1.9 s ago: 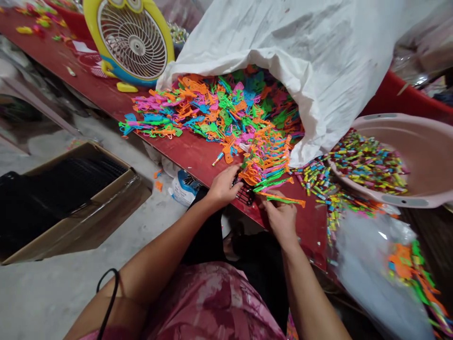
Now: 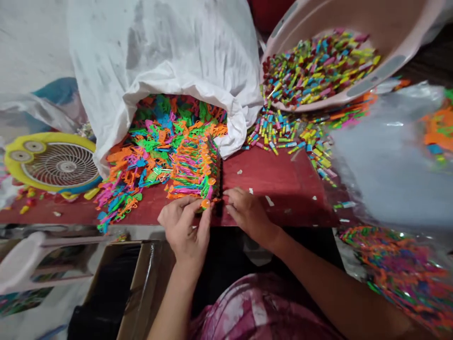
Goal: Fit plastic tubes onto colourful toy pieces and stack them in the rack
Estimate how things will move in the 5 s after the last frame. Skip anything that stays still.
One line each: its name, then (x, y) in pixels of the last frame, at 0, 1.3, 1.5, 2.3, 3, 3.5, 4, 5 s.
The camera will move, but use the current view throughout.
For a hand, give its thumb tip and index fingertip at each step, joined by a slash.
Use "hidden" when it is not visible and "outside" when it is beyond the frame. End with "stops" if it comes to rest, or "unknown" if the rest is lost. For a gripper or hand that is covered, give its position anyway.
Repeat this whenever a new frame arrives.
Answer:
black wire rack filled with toy pieces: (198, 170) (201, 169) (200, 168) (211, 175) (214, 173) (214, 172) (211, 170) (212, 168)
orange and green toy pieces with tubes: (206, 200) (201, 201) (203, 203) (226, 195) (244, 189) (242, 192) (232, 204) (236, 201)
right hand: (230, 204)/(222, 199) (220, 203)/(219, 202) (219, 202)/(219, 203) unknown

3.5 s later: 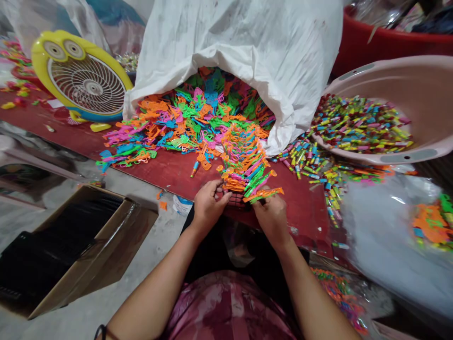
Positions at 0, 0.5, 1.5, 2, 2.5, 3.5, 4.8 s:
black wire rack filled with toy pieces: (243, 165) (242, 162) (243, 161) (243, 161) (242, 165) (232, 164) (232, 160)
orange and green toy pieces with tubes: (263, 195) (247, 201) (252, 200) (250, 198) (247, 201) (231, 203) (231, 195)
left hand: (229, 193)/(225, 186) (229, 193)/(226, 190) (228, 192)/(226, 188) (235, 196)/(227, 186) (239, 198)/(231, 185) (230, 211)/(226, 202) (233, 202)/(223, 188)
right hand: (255, 197)/(252, 200) (251, 196)/(250, 198) (253, 197)/(249, 196) (259, 189)/(258, 187) (256, 193)/(255, 185) (243, 200)/(244, 196) (238, 206)/(238, 204)

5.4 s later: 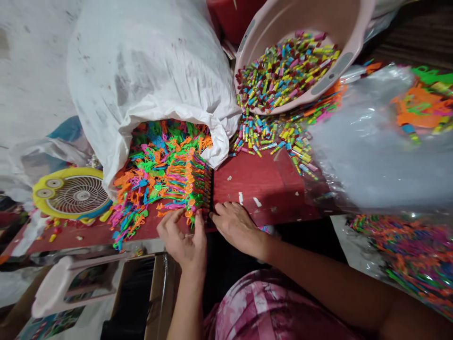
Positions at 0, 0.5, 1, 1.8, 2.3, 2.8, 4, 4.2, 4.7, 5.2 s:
black wire rack filled with toy pieces: (190, 185) (190, 184) (188, 184) (222, 182) (223, 179) (217, 178) (201, 185) stops
small bunch of orange and green toy pieces: hidden hidden hidden (247, 183) (250, 179) (282, 159) (292, 154) stops
left hand: (198, 213)/(184, 208) (195, 201)/(187, 196) (175, 222)/(151, 209) (221, 207)/(219, 202) (229, 209)/(216, 201) (233, 205)/(216, 198) (208, 211)/(203, 207) (209, 212)/(204, 209) (212, 204)/(209, 197) (212, 206)/(210, 198)
right hand: (215, 221)/(215, 221) (214, 218)/(215, 217) (205, 214)/(204, 212) (252, 193)/(242, 189) (250, 187)/(244, 178) (270, 166)/(272, 169) (223, 198)/(221, 199) (221, 198)/(221, 199) (224, 200)/(222, 201) (221, 200)/(225, 199)

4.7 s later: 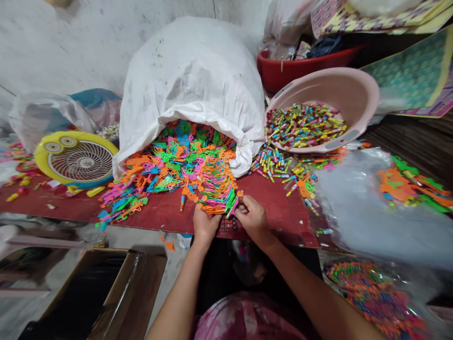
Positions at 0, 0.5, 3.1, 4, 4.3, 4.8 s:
black wire rack filled with toy pieces: (217, 189) (219, 191) (220, 188) (219, 189) (217, 181) (220, 178)
left hand: (222, 209)/(220, 202) (218, 212)/(219, 204) (218, 210)/(219, 204) (221, 222)/(203, 203) (233, 218)/(227, 206) (230, 205)/(227, 202)
right hand: (238, 209)/(235, 208) (236, 207)/(240, 208) (224, 217)/(231, 214) (233, 211)/(233, 213) stops

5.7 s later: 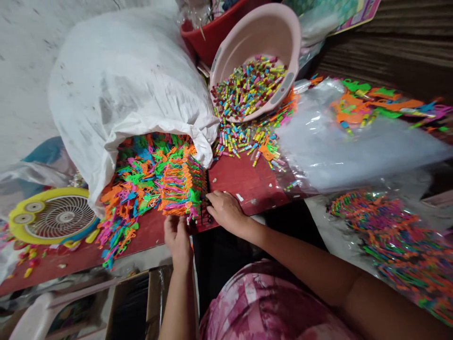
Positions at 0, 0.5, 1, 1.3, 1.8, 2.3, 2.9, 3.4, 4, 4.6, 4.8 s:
black wire rack filled with toy pieces: (184, 187) (184, 187) (187, 186) (206, 176) (214, 172) (217, 170) (211, 172) (217, 170) (215, 176) (208, 177) (207, 176)
small bunch of orange and green toy pieces: (269, 151) (269, 151) (269, 151) (264, 149) (259, 148) (268, 158) (259, 169) (261, 168) (264, 167) (252, 168) (251, 170)
left hand: (182, 218)/(179, 217) (196, 211)/(189, 208) (201, 210)/(193, 215) (232, 206)/(226, 200) (241, 203)/(238, 190) (209, 188)/(192, 180) (228, 180)/(225, 177) (223, 178)/(225, 186) (216, 191)/(220, 194) (226, 198)/(229, 211) (229, 197)/(233, 208)
right hand: (210, 207)/(208, 201) (207, 202)/(210, 200) (245, 171)/(244, 173) (257, 151)/(269, 143) (262, 160)/(264, 152) (262, 170)/(271, 170) (258, 182)/(255, 182) (259, 180)/(266, 188) (257, 181)/(262, 189) (244, 183)/(250, 188) (243, 184)/(248, 188)

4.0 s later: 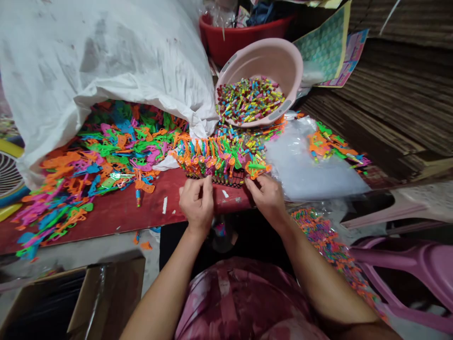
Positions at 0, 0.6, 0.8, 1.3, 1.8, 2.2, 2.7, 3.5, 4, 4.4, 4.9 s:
black wire rack filled with toy pieces: (218, 163) (211, 164) (209, 164) (205, 160) (206, 158) (210, 157) stops
small bunch of orange and green toy pieces: (256, 169) (240, 168) (238, 169) (234, 165) (233, 164) (234, 163) (233, 163) hidden hidden hidden hidden
green and orange toy pieces with blue and yellow tubes: (319, 144) (319, 144) (319, 144) (319, 144) (319, 144) (319, 144) (319, 144) (319, 144) (319, 144) (255, 179) (246, 189)
left hand: (211, 180)/(212, 184) (214, 190)/(214, 203) (218, 190)/(218, 202) (232, 184)/(231, 174) (226, 157)/(234, 153) (226, 160)/(233, 159) (227, 164)/(232, 163) (223, 175)/(226, 156) (233, 199)/(237, 192) (258, 192)/(254, 184) (254, 194)/(250, 202)
right hand: (248, 179)/(250, 188) (235, 179)/(238, 185) (234, 180)/(237, 185) (237, 182)/(237, 183) (235, 181)/(234, 184) (234, 182)/(235, 184) (234, 183)/(233, 183) (315, 156)/(313, 157) (313, 157)/(314, 160) (265, 198)/(261, 202) (256, 207)/(254, 218)

